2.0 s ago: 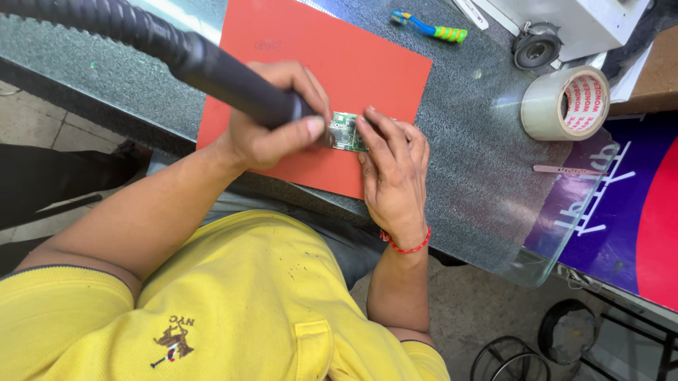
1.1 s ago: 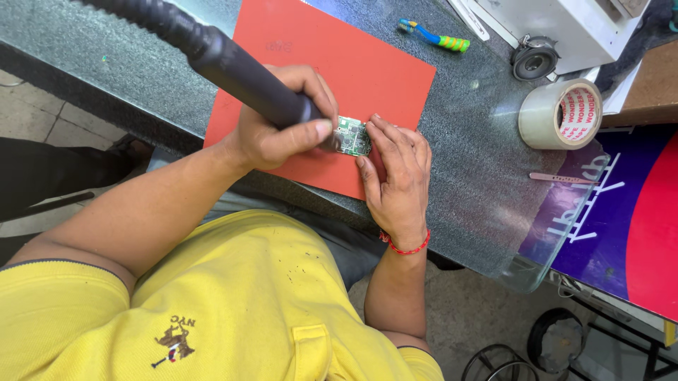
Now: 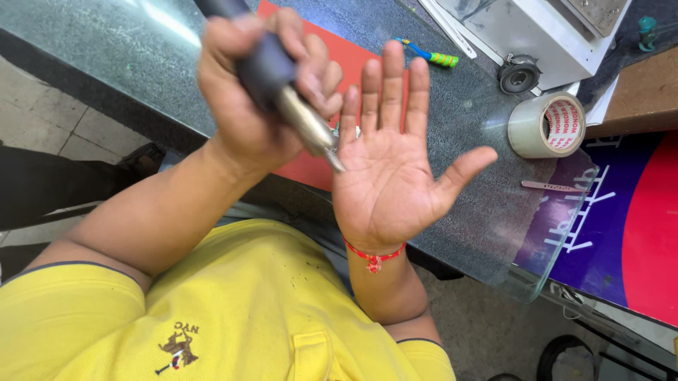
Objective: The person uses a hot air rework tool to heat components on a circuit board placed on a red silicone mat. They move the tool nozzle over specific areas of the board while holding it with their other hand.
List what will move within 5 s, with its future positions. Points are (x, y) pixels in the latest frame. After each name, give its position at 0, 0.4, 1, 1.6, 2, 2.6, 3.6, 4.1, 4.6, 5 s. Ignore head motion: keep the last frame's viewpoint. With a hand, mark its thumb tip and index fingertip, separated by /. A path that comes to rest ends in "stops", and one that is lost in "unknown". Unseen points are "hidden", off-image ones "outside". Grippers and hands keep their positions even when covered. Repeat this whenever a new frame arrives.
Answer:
black hot air rework tool: (267, 70) (277, 59) (261, 71) (324, 14) (311, 34) (311, 41) (310, 42) (281, 26) (284, 13) (282, 5)
small green circuit board: (343, 141) (335, 144) (347, 140) (349, 107) (360, 112) (363, 111) (365, 112) (361, 113) (358, 116) (346, 105)
left hand: (234, 13)/(274, 55) (348, 100)/(346, 100) (315, 95)/(311, 97) (368, 19)/(356, 37) (358, 58)/(346, 64) (358, 81)/(347, 83) (354, 85)/(344, 82) (337, 65)/(340, 65) outside/(314, 10) (328, 15)/(334, 27)
right hand: (490, 158)/(414, 75) (469, 138)/(404, 68) (345, 167)/(367, 112) (352, 127)/(366, 87) (362, 129)/(373, 89) (362, 130)/(374, 89) (362, 130)/(374, 89) (346, 138)/(381, 65) (347, 147)/(367, 86) (469, 96)/(399, 53)

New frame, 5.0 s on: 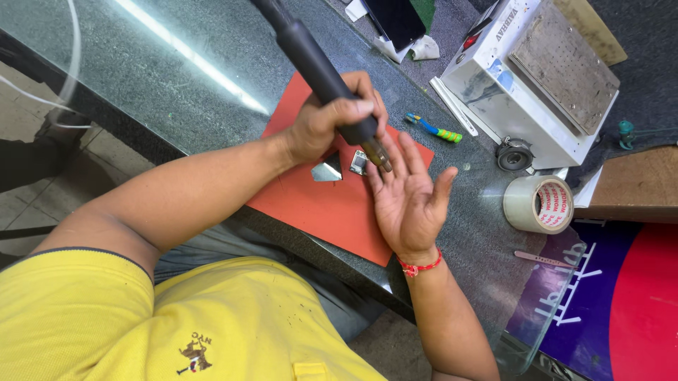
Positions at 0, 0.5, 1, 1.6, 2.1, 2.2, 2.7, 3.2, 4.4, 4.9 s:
black hot air rework tool: (326, 85) (334, 100) (347, 107) (337, 108) (344, 113) (341, 107) (344, 120) (339, 104) stops
left hand: (361, 97)/(361, 106) (367, 116)/(363, 116) (380, 147)/(369, 145) (373, 139)/(366, 139) (378, 142)/(364, 143) (374, 133)/(367, 134) (371, 155)/(363, 151) (372, 133)/(361, 132) (377, 134)/(369, 130) (372, 129)/(363, 128)
right hand: (457, 170)/(403, 131) (367, 183)/(392, 150) (365, 187)/(382, 155) (369, 189)/(381, 155) (368, 189)/(379, 157) (369, 189)/(380, 157) (369, 187)/(380, 157) (389, 194)/(422, 150) (373, 188)/(388, 159) (374, 191)/(384, 159)

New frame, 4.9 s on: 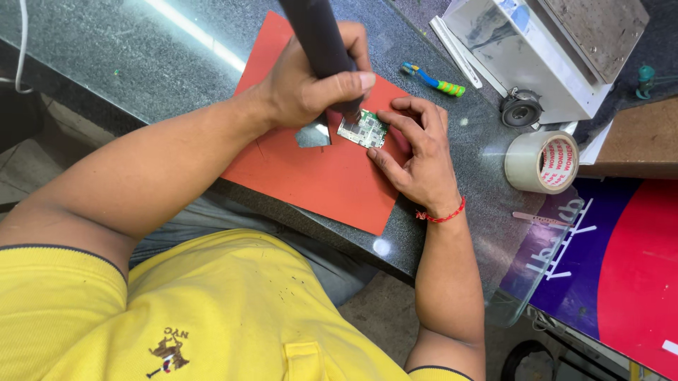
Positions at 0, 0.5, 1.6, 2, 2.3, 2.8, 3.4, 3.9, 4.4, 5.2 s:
black hot air rework tool: (323, 48) (324, 58) (323, 42) (327, 65) (324, 60) (327, 62) (327, 57) (323, 54) (316, 53) (317, 44)
left hand: (368, 80)/(358, 79) (369, 88)/(364, 89) (369, 65)/(357, 69) (367, 100)/(355, 95) (371, 107)/(362, 101) (374, 96)/(362, 90) (368, 109)/(357, 104) (361, 83)/(350, 84) (368, 79)/(351, 80) (364, 79)/(357, 79)

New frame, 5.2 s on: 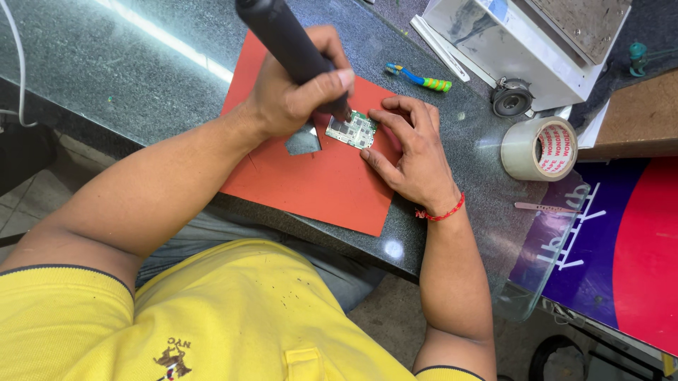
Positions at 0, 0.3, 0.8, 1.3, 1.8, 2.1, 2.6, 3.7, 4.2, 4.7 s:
black hot air rework tool: (297, 53) (300, 66) (297, 62) (298, 58) (294, 61) (302, 65) (294, 62) (295, 65) (298, 63) (302, 70)
left hand: (347, 82)/(341, 82) (349, 107)/(342, 108) (352, 93)/(342, 94) (341, 90)/(338, 94) (336, 81)/(330, 81) (341, 94)/(336, 95) (347, 84)/(338, 89) (345, 93)/(335, 90) (345, 92)/(342, 92) (355, 109)/(343, 111)
right hand: (365, 155)/(372, 115) (364, 156)/(372, 117) (425, 113)/(430, 91) (359, 160)/(375, 119) (364, 154)/(376, 118) (361, 159)/(369, 120) stops

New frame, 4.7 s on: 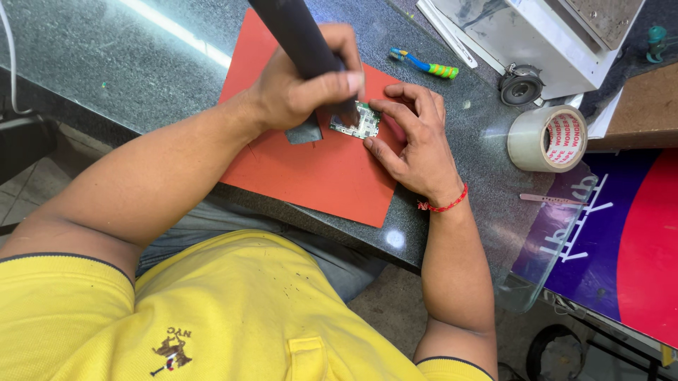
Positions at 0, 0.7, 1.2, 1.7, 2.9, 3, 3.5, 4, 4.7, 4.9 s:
black hot air rework tool: (306, 49) (307, 51) (301, 38) (303, 52) (307, 49) (302, 50) (296, 44) (267, 5) (295, 37) (294, 35)
left hand: (362, 91)/(349, 93) (343, 78)/(335, 79) (346, 65)/(339, 67) (352, 80)/(349, 79) (345, 71)/(338, 74) (356, 86)/(348, 83) (344, 81)/(340, 78) (333, 33)/(335, 42) (343, 73)/(338, 74) (348, 62)/(343, 59)

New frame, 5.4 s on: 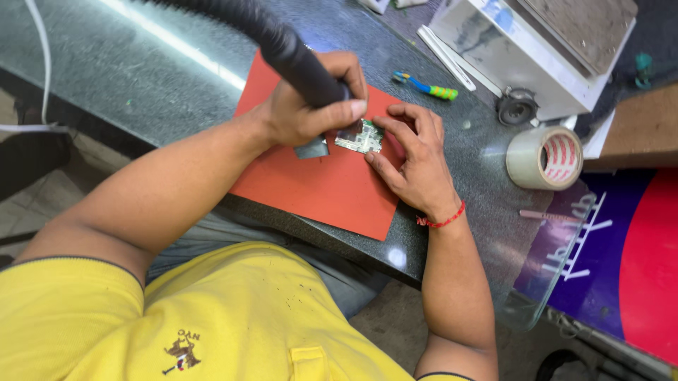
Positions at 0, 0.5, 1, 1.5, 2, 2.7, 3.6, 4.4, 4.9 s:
black hot air rework tool: (310, 78) (307, 56) (306, 66) (304, 77) (306, 71) (301, 63) (302, 68) (303, 68) (298, 62)
left hand: (367, 116)/(355, 113) (361, 91)/(348, 89) (360, 103)/(348, 99) (358, 115)/(342, 112) (351, 105)/(343, 102) (351, 91)/(344, 89) (353, 88)/(340, 90) (353, 96)/(345, 94) (350, 88)/(342, 87)

